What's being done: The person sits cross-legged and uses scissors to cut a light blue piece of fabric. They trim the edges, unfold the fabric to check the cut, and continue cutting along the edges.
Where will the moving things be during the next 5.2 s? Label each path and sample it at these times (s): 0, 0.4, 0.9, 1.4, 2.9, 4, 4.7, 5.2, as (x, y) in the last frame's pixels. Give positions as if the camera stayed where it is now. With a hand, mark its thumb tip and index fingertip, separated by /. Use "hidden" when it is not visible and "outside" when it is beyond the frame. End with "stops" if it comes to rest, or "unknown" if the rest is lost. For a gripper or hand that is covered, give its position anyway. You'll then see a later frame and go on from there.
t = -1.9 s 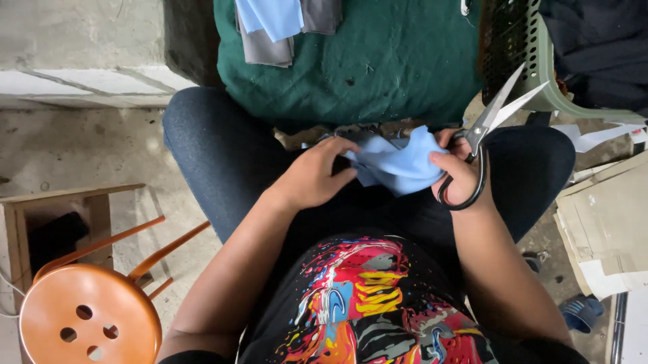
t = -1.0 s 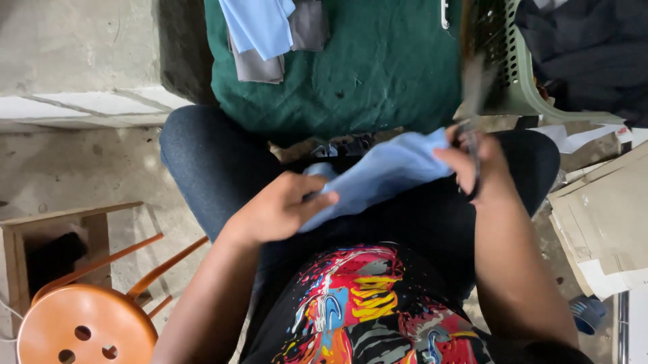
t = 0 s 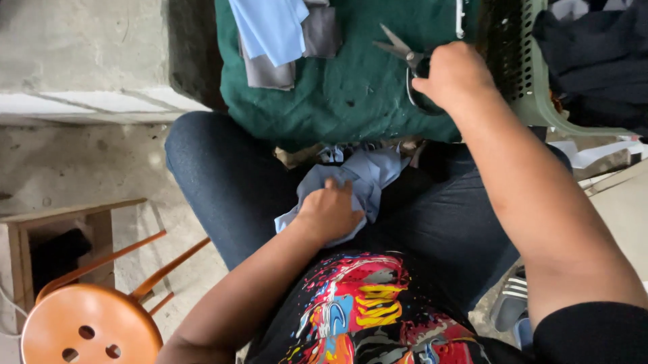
long light blue fabric piece: (354, 182) (345, 200) (352, 200) (339, 184) (349, 213) (338, 184) (369, 172) (374, 177)
left hand: (364, 213)/(349, 184) (391, 252)/(397, 246) (386, 251)/(391, 240) (374, 211)/(372, 202) (321, 162)/(310, 163) (369, 213)/(372, 204) (325, 171)/(321, 162) (334, 176)/(343, 152)
right hand: (413, 82)/(441, 79) (359, 185)/(364, 167) (359, 170)/(367, 172) (330, 146)/(344, 139) (391, 186)/(381, 170) (369, 175)/(362, 155) (407, 153)/(409, 152) (408, 151)/(422, 121)

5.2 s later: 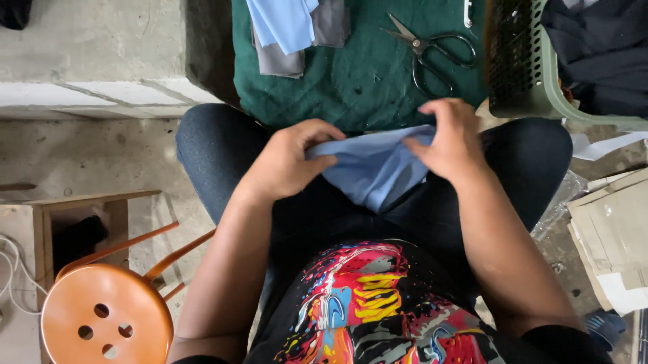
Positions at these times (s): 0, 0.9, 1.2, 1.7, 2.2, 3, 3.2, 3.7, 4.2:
long light blue fabric piece: (375, 164) (393, 154) (400, 162) (418, 134) (446, 114) (331, 150) (323, 159) (356, 156) (379, 111)
left hand: (335, 160)/(342, 136) (366, 153)/(367, 164) (373, 178)/(362, 165) (348, 149)/(326, 152) (297, 117)/(292, 125) (244, 132)/(241, 123) (267, 152)/(274, 137) (286, 169)/(279, 165) (220, 104)/(233, 87)
right hand: (410, 141)/(424, 110) (420, 125)/(420, 107) (437, 127)/(437, 104) (538, 89)/(557, 67) outside (537, 89)/(559, 56) (410, 134)/(415, 103) (401, 149)/(400, 137) (541, 93)/(541, 93)

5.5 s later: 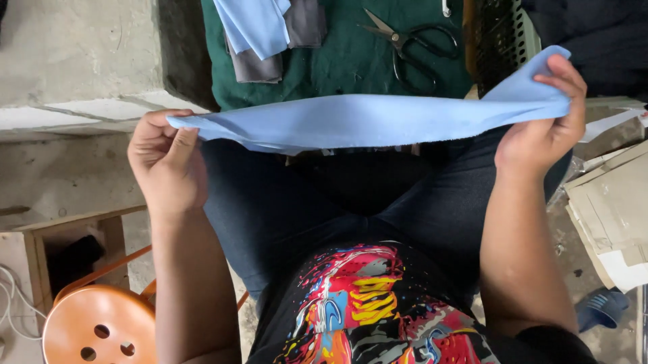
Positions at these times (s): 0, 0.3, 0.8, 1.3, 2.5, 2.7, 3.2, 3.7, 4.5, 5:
long light blue fabric piece: (370, 120) (345, 135) (320, 119) (334, 149) (322, 164) (289, 150) (224, 163) (188, 163) (278, 185) (285, 193)
left hand: (192, 125)/(185, 117) (154, 136)/(152, 140) (125, 128)/(122, 119) (280, 145)/(283, 138) (287, 139)/(299, 133) (220, 128)/(235, 123) (53, 145)/(60, 133) outside (90, 152)/(123, 149) (238, 170)/(208, 121)
right hand: (555, 89)/(537, 83) (567, 86)/(561, 82) (523, 91)/(531, 82) (388, 151)/(380, 112) (333, 198)/(336, 168) (343, 172)/(349, 170) (356, 173)/(360, 171) (374, 161)/(363, 150) (395, 181)/(387, 171) (350, 230)/(314, 220)

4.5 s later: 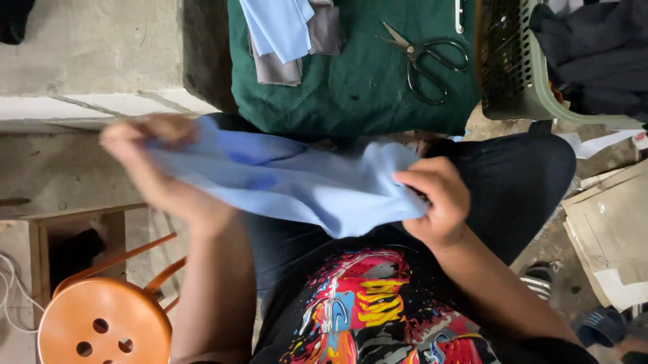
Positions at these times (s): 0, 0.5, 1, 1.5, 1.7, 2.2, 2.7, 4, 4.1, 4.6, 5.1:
long light blue fabric piece: (294, 182) (299, 190) (347, 217) (381, 188) (388, 189) (397, 180) (373, 191) (368, 172) (370, 174) (370, 176) (382, 189)
left hand: (121, 139)/(150, 139) (256, 166)/(231, 117) (345, 201)/(367, 154) (355, 188)/(371, 142) (364, 182)/(379, 144) (366, 172)/(372, 155) (379, 167)/(374, 164) (386, 191)/(388, 178) (381, 191)/(385, 172) (381, 193)/(383, 166) (375, 191)/(376, 165)
right hand: (405, 185)/(397, 175) (360, 229)/(323, 219) (374, 211)/(354, 203) (409, 176)/(405, 171) (426, 166)/(417, 164) (469, 135)/(463, 130) (392, 196)/(383, 196) (391, 188)/(392, 171) (394, 190)/(396, 172) (386, 190)/(390, 177) (408, 113)/(421, 92)

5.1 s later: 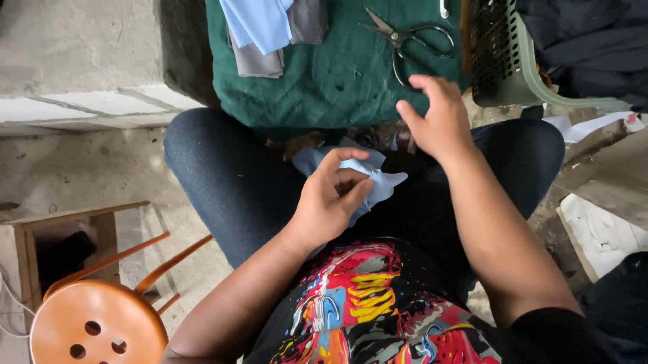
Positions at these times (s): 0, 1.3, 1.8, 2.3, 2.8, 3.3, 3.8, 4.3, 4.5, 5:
black-handled scissors: (403, 43) (415, 110) (414, 96) (419, 97) (416, 124) (409, 156) (383, 157) (374, 165) (400, 173) (400, 136)
long light blue fabric piece: (373, 182) (358, 169) (361, 155) (357, 157) (352, 171) (319, 163) (305, 161) (259, 140) (251, 154) (334, 174)
left hand: (366, 184)/(366, 157) (337, 152)/(331, 134) (344, 166)/(351, 170) (350, 166)/(349, 162) (335, 158)/(359, 146) (280, 140)/(312, 125) (254, 143)/(297, 125) (166, 140)/(220, 99) (151, 129)/(191, 96) (307, 159)/(336, 155)
right hand: (399, 103)/(412, 80) (380, 139)/(391, 104) (376, 123)/(388, 91) (376, 122)/(388, 89) (388, 145)/(388, 114) (366, 178)/(380, 147) (357, 180)/(370, 151) (349, 179)/(363, 160) (376, 200)/(382, 170) (356, 155)/(383, 131)

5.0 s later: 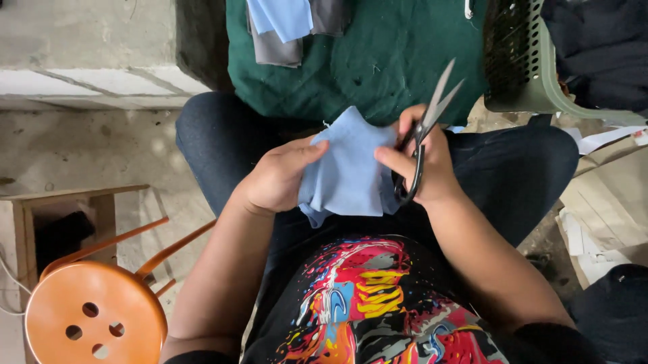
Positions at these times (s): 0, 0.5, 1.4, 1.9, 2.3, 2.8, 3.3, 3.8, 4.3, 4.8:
black-handled scissors: (420, 135) (399, 124) (364, 159) (543, 9) (443, 88) (429, 70) outside (390, 133) (414, 134) (407, 137)
long light blue fabric piece: (349, 170) (366, 171) (286, 141) (405, 69) (380, 99) (370, 95) (372, 61) (361, 52) (366, 69) (371, 71)
left hand: (325, 153)/(355, 151) (373, 162)/(372, 158) (250, 139)/(238, 137) (333, 158)/(322, 146) (340, 150)/(320, 157) (330, 144)/(321, 130) (305, 121)/(319, 110) (281, 123)/(307, 108) (319, 142)/(330, 132) (349, 165)/(349, 151)
right hand: (372, 152)/(401, 130) (377, 154)/(382, 123) (354, 170)/(357, 144) (493, 11)/outside (429, 99)/(453, 71) (416, 84)/(435, 60) (454, 10)/outside (368, 128)/(372, 133) (383, 136)/(399, 122) (372, 133)/(388, 128)

